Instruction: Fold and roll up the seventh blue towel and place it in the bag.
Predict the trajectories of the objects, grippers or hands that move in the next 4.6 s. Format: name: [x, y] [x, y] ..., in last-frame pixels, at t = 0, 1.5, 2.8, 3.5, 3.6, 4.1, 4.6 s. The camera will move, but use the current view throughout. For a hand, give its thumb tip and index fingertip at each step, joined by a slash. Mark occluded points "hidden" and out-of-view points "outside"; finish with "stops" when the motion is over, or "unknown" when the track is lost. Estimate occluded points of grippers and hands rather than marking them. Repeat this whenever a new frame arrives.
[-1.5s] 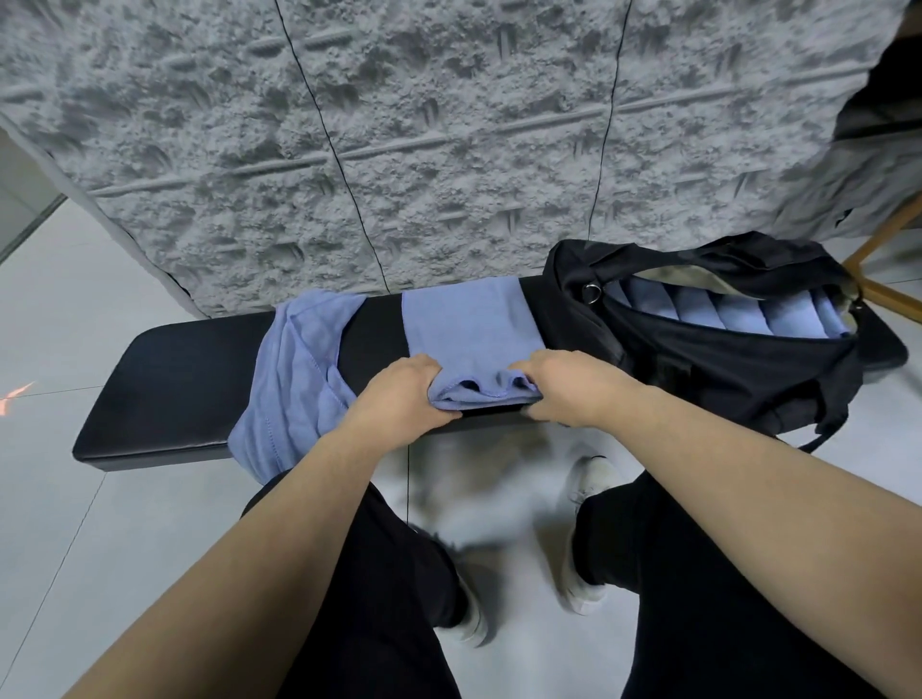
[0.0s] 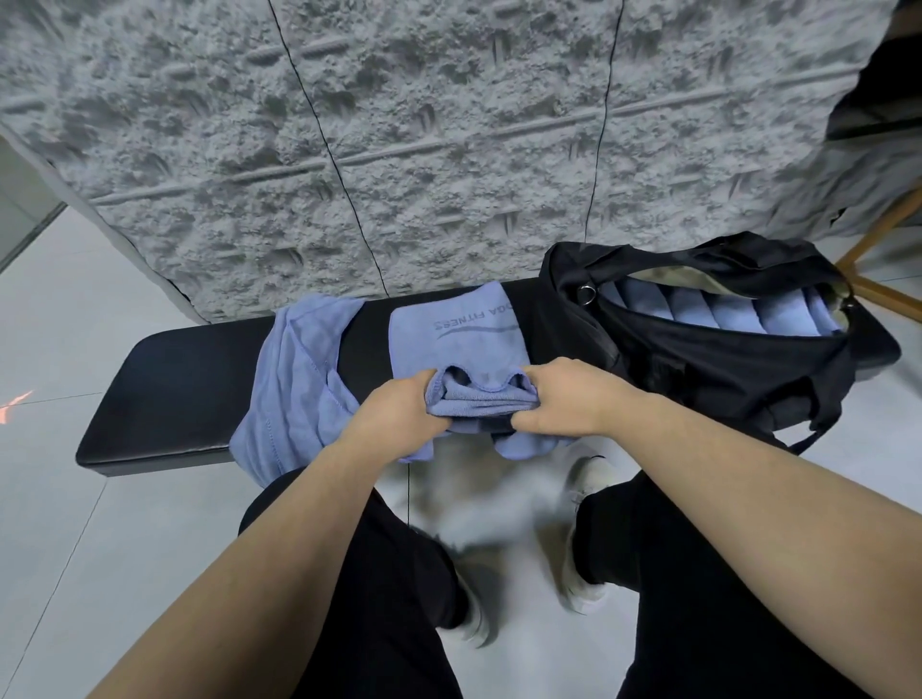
left hand: [441, 409]/[438, 404] [396, 320]/[396, 330] [383, 317]/[391, 302] [395, 304]/[394, 311] [404, 306]/[403, 314] [406, 297]/[400, 300] [402, 306]/[414, 285]
right hand: [521, 415]/[526, 406] [512, 285]/[519, 296] [526, 249]/[510, 246] [508, 259]/[515, 263] [506, 263]/[511, 265] [500, 274]/[512, 283] [473, 291]/[468, 293]

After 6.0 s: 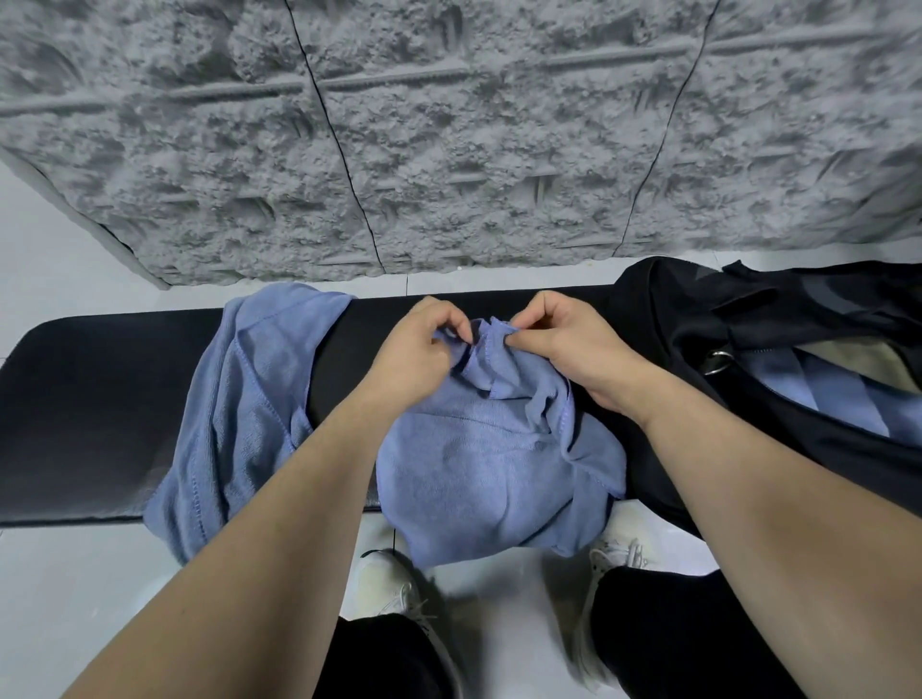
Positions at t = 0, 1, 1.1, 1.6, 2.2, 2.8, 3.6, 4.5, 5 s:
blue towel: [493, 447] [493, 441] [493, 445] [492, 445] [456, 496] [481, 581] [504, 539] [466, 388] [477, 232]
left hand: [442, 344]/[471, 341] [477, 310]/[486, 313] [489, 316]/[496, 317] [437, 317]/[452, 321] [304, 428]/[323, 407] [300, 601]/[293, 574] [245, 439]/[251, 439] [187, 204]/[175, 207] [183, 204]/[172, 200]
right hand: [506, 342]/[516, 332] [497, 328]/[507, 312] [496, 329]/[500, 293] [522, 307]/[528, 315] [633, 329]/[635, 354] [731, 328]/[704, 368] [818, 336]/[812, 375] [806, 145]/[815, 169] [734, 148]/[714, 174]

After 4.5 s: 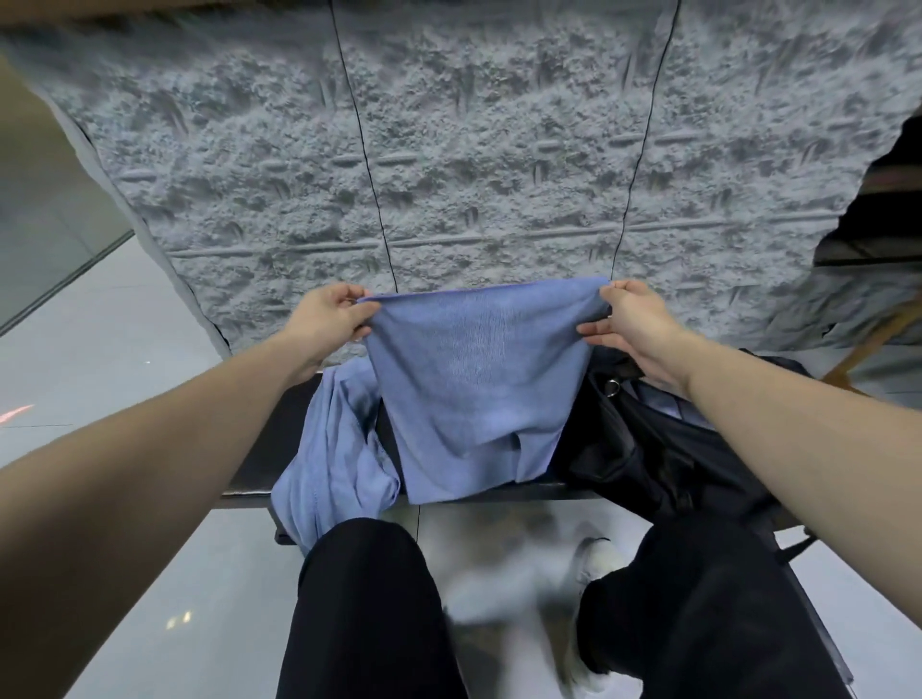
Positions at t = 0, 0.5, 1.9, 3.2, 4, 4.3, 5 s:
blue towel: [478, 382] [483, 317] [476, 437] [467, 426] [466, 422] [467, 421] [470, 413]
left hand: [373, 306]/[373, 307] [370, 306]/[373, 304] [422, 425]/[426, 427] [409, 372]/[417, 371] [406, 371]/[410, 366] stops
right hand: [604, 290]/[603, 298] [584, 290]/[578, 299] [532, 438]/[534, 440] [516, 351]/[516, 351] [513, 359]/[501, 354] [510, 371]/[522, 362] [529, 367]/[524, 371]

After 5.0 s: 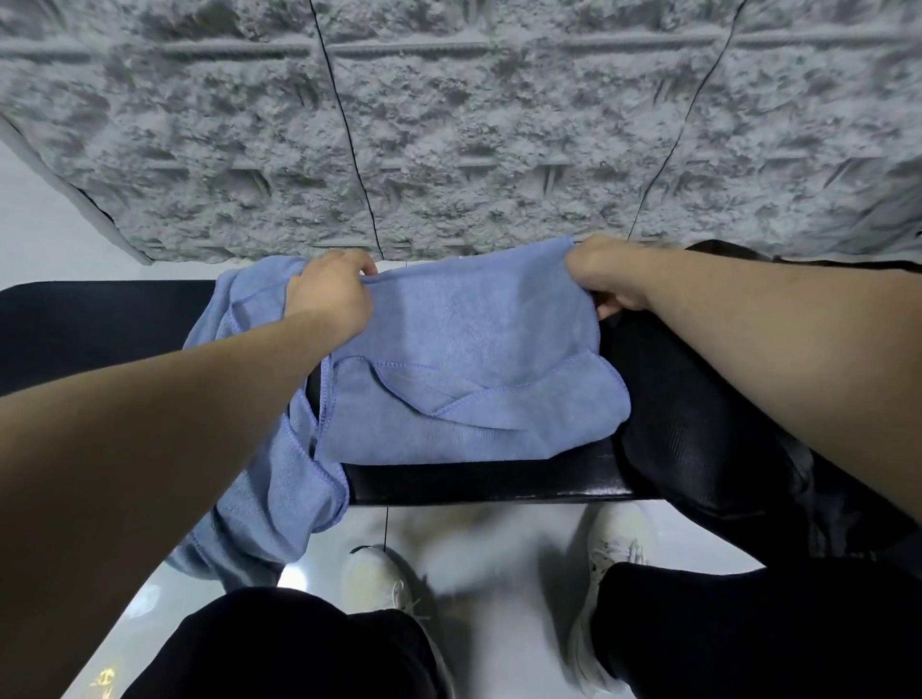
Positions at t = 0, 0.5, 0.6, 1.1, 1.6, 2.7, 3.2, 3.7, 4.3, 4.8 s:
blue towel: [468, 357] [477, 365] [477, 365] [476, 368] [480, 383] [492, 452] [477, 407] [476, 404] [486, 409] [479, 402]
left hand: [350, 281]/[368, 268] [431, 309]/[431, 310] [456, 369]/[438, 343] [389, 392]/[392, 379] [343, 443]/[349, 433] [350, 412]/[355, 409] [356, 333]/[358, 347] [351, 346]/[351, 332] [377, 417]/[366, 376] [390, 375]/[392, 336]
right hand: [567, 282]/[558, 287] [541, 283]/[534, 287] [533, 347]/[524, 334] [585, 418]/[573, 382] [607, 428]/[608, 414] [659, 415]/[656, 419] [641, 337]/[616, 333] [565, 351]/[555, 316] [545, 368]/[546, 358] [536, 423]/[552, 399]

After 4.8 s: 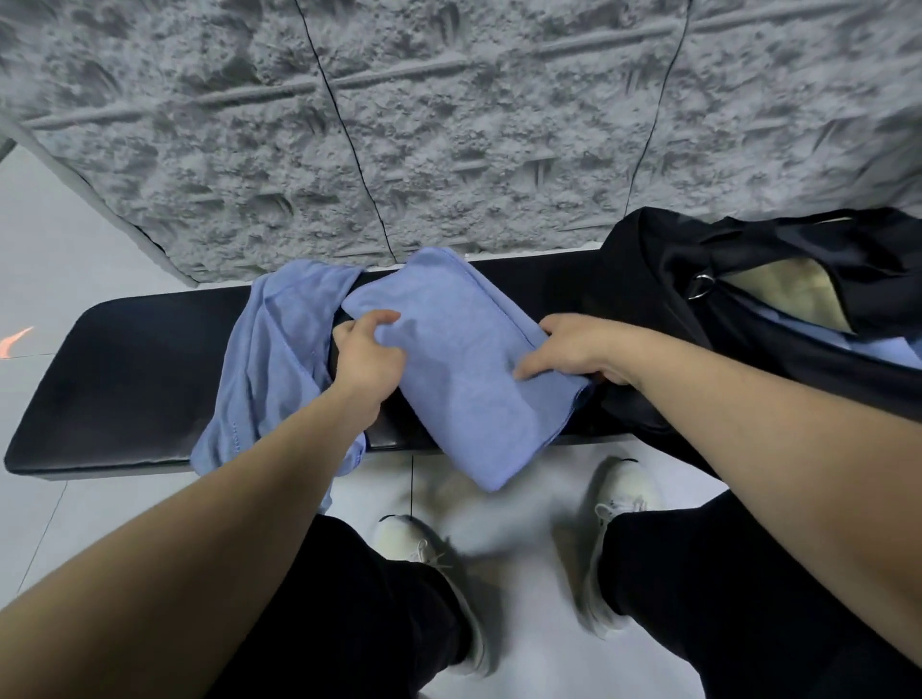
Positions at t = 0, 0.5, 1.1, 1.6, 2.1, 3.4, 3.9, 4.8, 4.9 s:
blue towel: [468, 363] [474, 335] [480, 335] [479, 338] [481, 339] [482, 347] [487, 346] [481, 341] [480, 341]
left hand: [393, 346]/[393, 315] [412, 292]/[420, 265] [444, 385]/[434, 348] [456, 398]/[464, 375] [455, 439]/[493, 411] [450, 444]/[456, 432] [438, 437]/[429, 439] [425, 411]/[451, 407] [429, 412]/[455, 409]
right hand: [513, 374]/[529, 356] [517, 397]/[523, 384] [541, 399]/[552, 340] [530, 419]/[512, 390] [546, 438]/[515, 412] [533, 423]/[525, 420] [542, 422]/[551, 419] [550, 392]/[515, 383] [549, 397]/[509, 389]

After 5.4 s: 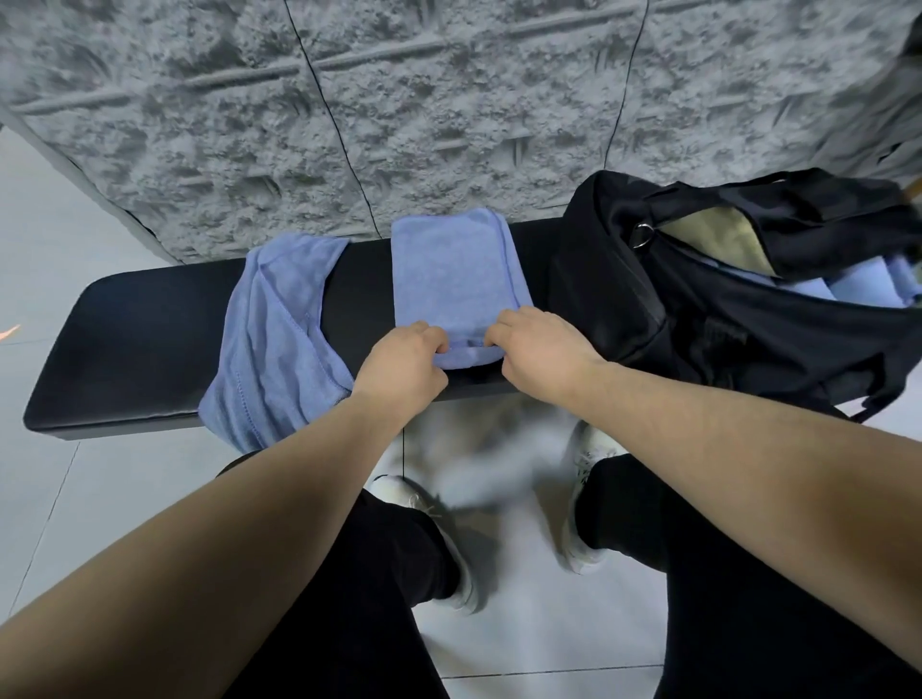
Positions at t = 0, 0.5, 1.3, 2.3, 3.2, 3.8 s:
blue towel: [458, 291] [465, 309] [464, 303] [465, 311] [463, 306] [471, 314]
left hand: [426, 359]/[438, 346] [438, 373]/[446, 371] [425, 347]/[447, 338] [443, 358]/[445, 348] [442, 359]/[449, 332] [443, 356]/[448, 331]
right hand: [516, 346]/[487, 336] [513, 368]/[508, 369] [511, 344]/[493, 340] [510, 354]/[504, 346] [511, 363]/[497, 347] [513, 354]/[487, 335]

